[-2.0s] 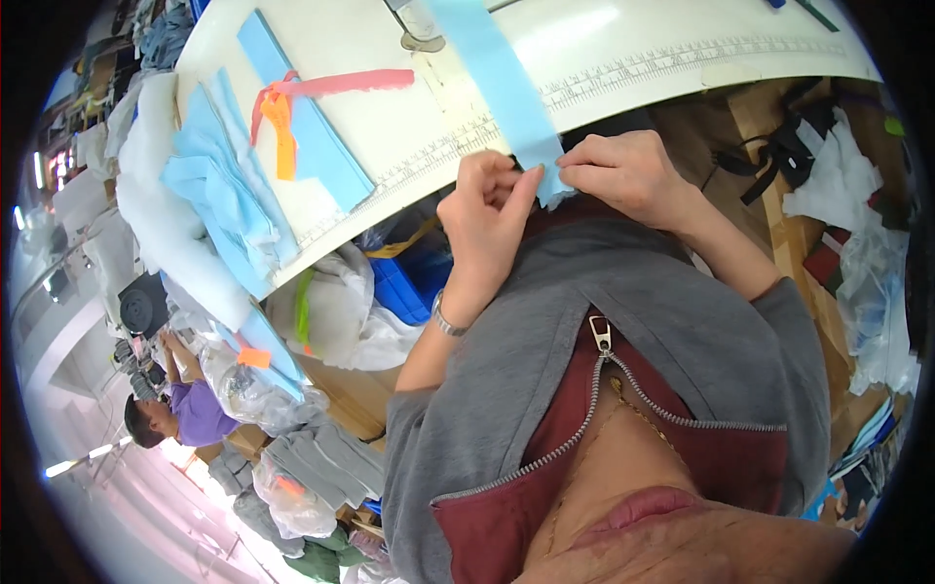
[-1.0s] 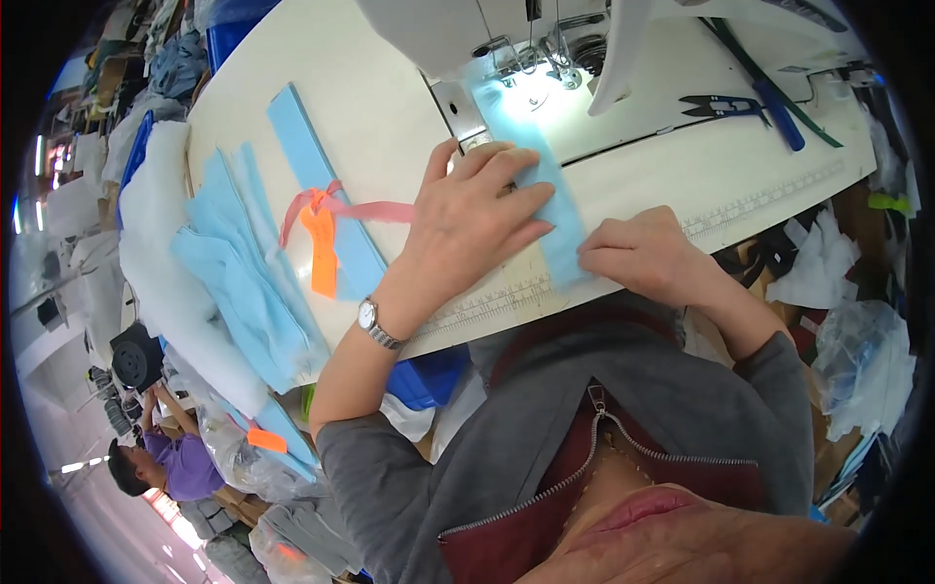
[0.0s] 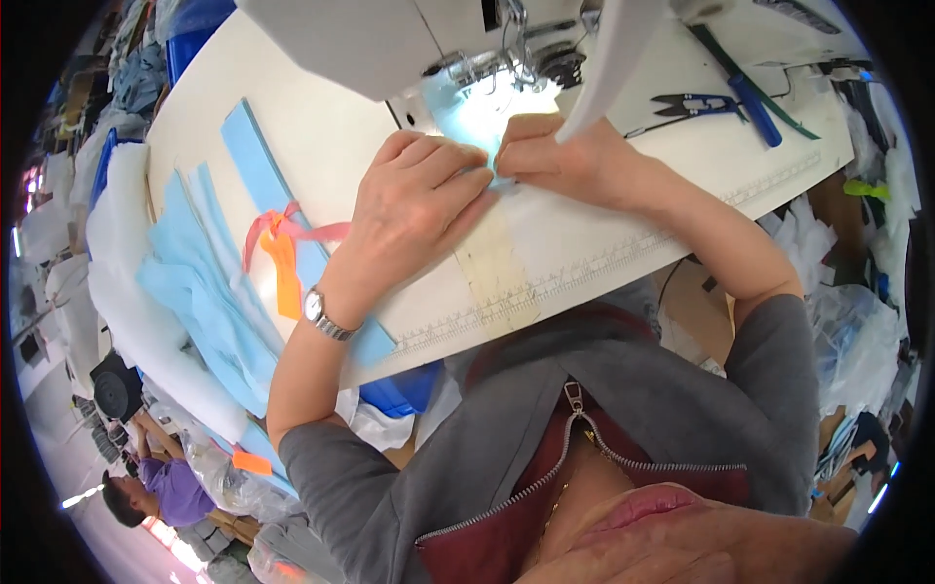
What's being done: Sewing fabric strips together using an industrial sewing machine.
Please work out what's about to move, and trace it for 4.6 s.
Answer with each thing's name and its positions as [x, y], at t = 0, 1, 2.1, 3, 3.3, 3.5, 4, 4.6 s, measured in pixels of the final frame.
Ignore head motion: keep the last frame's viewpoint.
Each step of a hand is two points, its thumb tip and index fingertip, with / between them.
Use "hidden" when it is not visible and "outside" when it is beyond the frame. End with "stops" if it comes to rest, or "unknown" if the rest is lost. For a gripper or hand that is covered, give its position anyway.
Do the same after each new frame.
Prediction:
light blue fabric strip with white backing: [460, 117] [464, 115] [384, 16] [515, 302] [519, 319] [504, 323] [325, 356] [203, 309]
left hand: [484, 199]/[483, 177] [478, 193]/[497, 177] [411, 68]/[414, 63] [543, 338]/[554, 284] [516, 288]/[510, 227] [418, 230]/[405, 171] [161, 252]/[153, 211] [246, 285]/[217, 258]
right hand: [514, 176]/[509, 170] [548, 177]/[513, 172] [550, 110]/[536, 94] [560, 373]/[559, 368] [568, 375]/[565, 371] [579, 364]/[581, 361] [480, 388]/[489, 388] [404, 410]/[394, 392]

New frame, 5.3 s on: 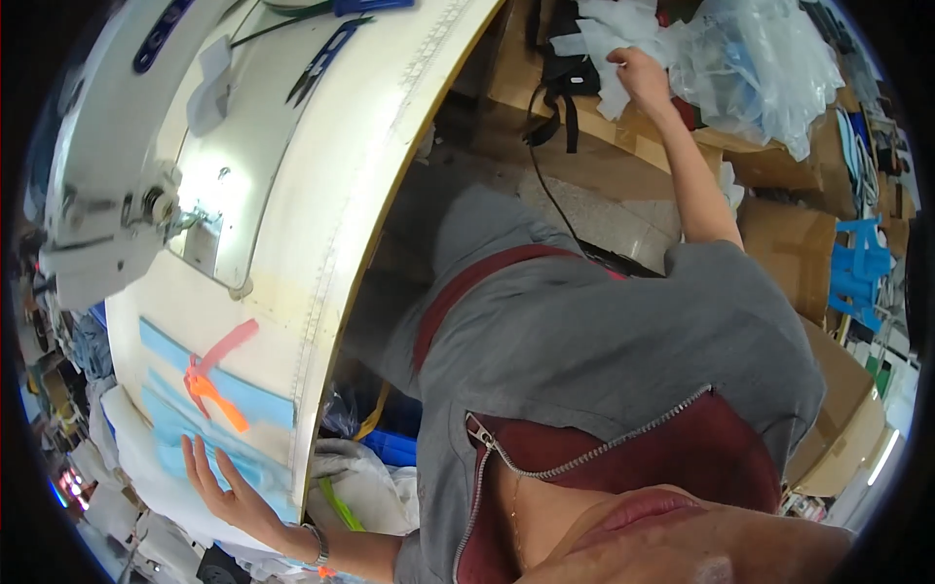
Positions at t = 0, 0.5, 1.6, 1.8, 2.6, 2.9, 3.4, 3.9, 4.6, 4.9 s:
light blue fabric strip: [226, 383] [226, 383] [226, 383] [224, 378] [233, 374] [231, 379] [219, 371] [240, 370] [293, 374] [305, 397]
white padding strip: [619, 51] [632, 44] [380, 237] [360, 278] [302, 357] [281, 378] [267, 385] [289, 393] [423, 367] [377, 341]
left hand: [211, 453]/[192, 436] [241, 385]/[226, 351] [304, 367]/[297, 362] [260, 386]/[252, 391] [235, 380]/[244, 387] [228, 384]/[236, 389] [220, 380]/[205, 359] [222, 369]/[197, 353] [203, 353]/[180, 345] [237, 374]/[209, 360]
right hand: [617, 68]/[607, 56] [637, 15]/[640, 26] [390, 248]/[377, 239] [378, 287]/[375, 279] [311, 357]/[305, 349] [272, 387]/[264, 375] [257, 398]/[264, 388] [288, 404]/[296, 390] [436, 368]/[423, 365] [380, 324]/[365, 329]

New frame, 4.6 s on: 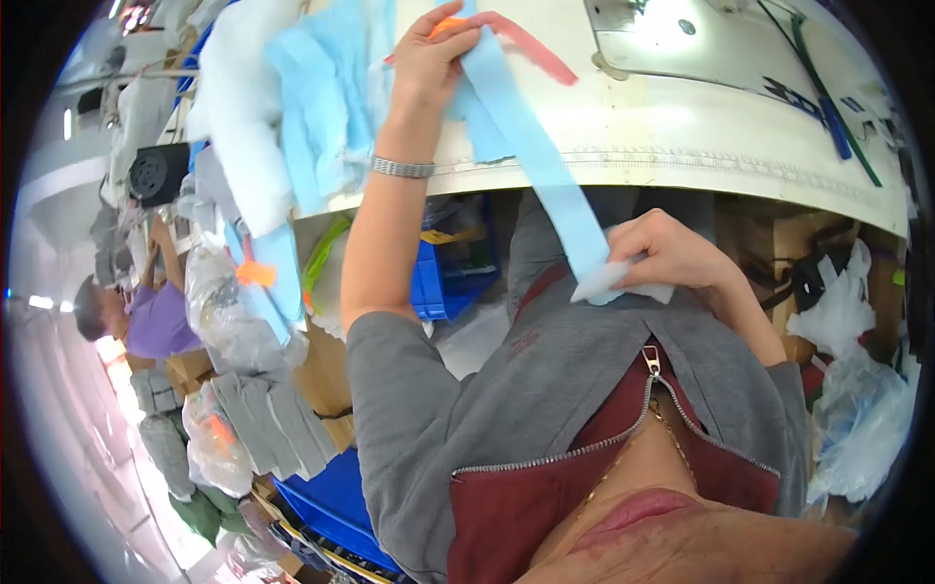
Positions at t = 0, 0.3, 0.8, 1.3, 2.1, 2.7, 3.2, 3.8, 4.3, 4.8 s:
light blue fabric strip: [533, 146] [539, 174] [617, 157] [683, 190] [651, 168] [639, 133] [645, 124] stops
white padding strip: [621, 279] [642, 228] [588, 203] [661, 124] [617, 78] hidden hidden hidden [624, 202] [622, 208]
left hand: [467, 35]/[451, 7] [537, 85]/[542, 47] [605, 136]/[608, 115] [650, 160]/[664, 131] [627, 101]/[616, 59] [609, 52]/[607, 51] [620, 40]/[623, 31] [606, 22]/[595, 25] [612, 18]/[600, 16] [599, 8]/outside
right hand: [620, 290]/[610, 276] [652, 225]/[639, 211] [611, 196]/[595, 183] [650, 137]/[646, 120] [637, 156]/[628, 150] [654, 106]/[639, 81] [664, 82]/[651, 67] [663, 67]/[648, 49] [652, 65]/[643, 55] [660, 55]/[646, 41]

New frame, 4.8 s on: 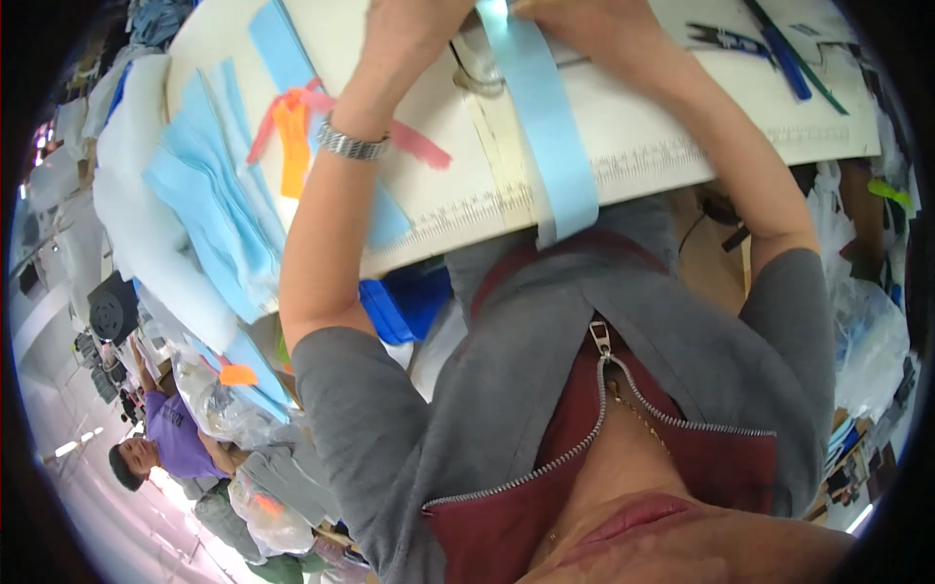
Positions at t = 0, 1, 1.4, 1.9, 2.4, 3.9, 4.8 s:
light blue fabric strip: [549, 124] [551, 157] [550, 180] [552, 187] [552, 190] [548, 168] [534, 153]
white padding strip: [542, 222] [559, 227] hidden hidden hidden hidden [573, 227]
left hand: outside [553, 207]/[548, 191] [540, 277]/[560, 275] [548, 288]/[555, 286] [549, 286]/[570, 289] [523, 180]/[531, 169] [512, 162]/[522, 140]
right hand: [546, 26]/[525, 13] [565, 215]/[548, 204] [569, 219]/[548, 211] [572, 223]/[551, 210] [571, 224]/[552, 205] [591, 282]/[588, 280] [585, 283]/[587, 278]

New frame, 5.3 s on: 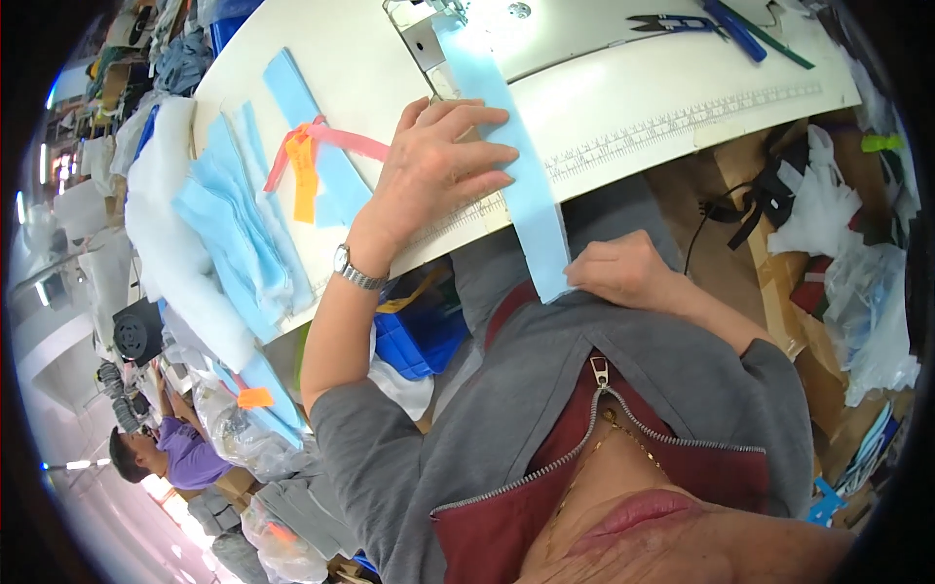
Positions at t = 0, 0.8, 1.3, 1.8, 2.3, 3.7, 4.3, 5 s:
light blue fabric strip: [514, 158] [517, 143] [517, 142] [514, 127] [507, 113] [464, 43] [465, 40] [425, 55]
left hand: [500, 179]/[506, 158] [497, 160]/[503, 136] [505, 162]/[513, 152] [488, 122]/[496, 108] [510, 158]/[510, 127] [475, 94]/[482, 78] [450, 47]/[446, 44] [429, 129]/[438, 118]
right hand: [572, 283]/[577, 279] [590, 261]/[592, 258] [595, 266]/[598, 261] [586, 227]/[586, 221] [585, 210]/[581, 201] [535, 85]/[512, 77] [517, 60]/[512, 46] [528, 123]/[517, 105]

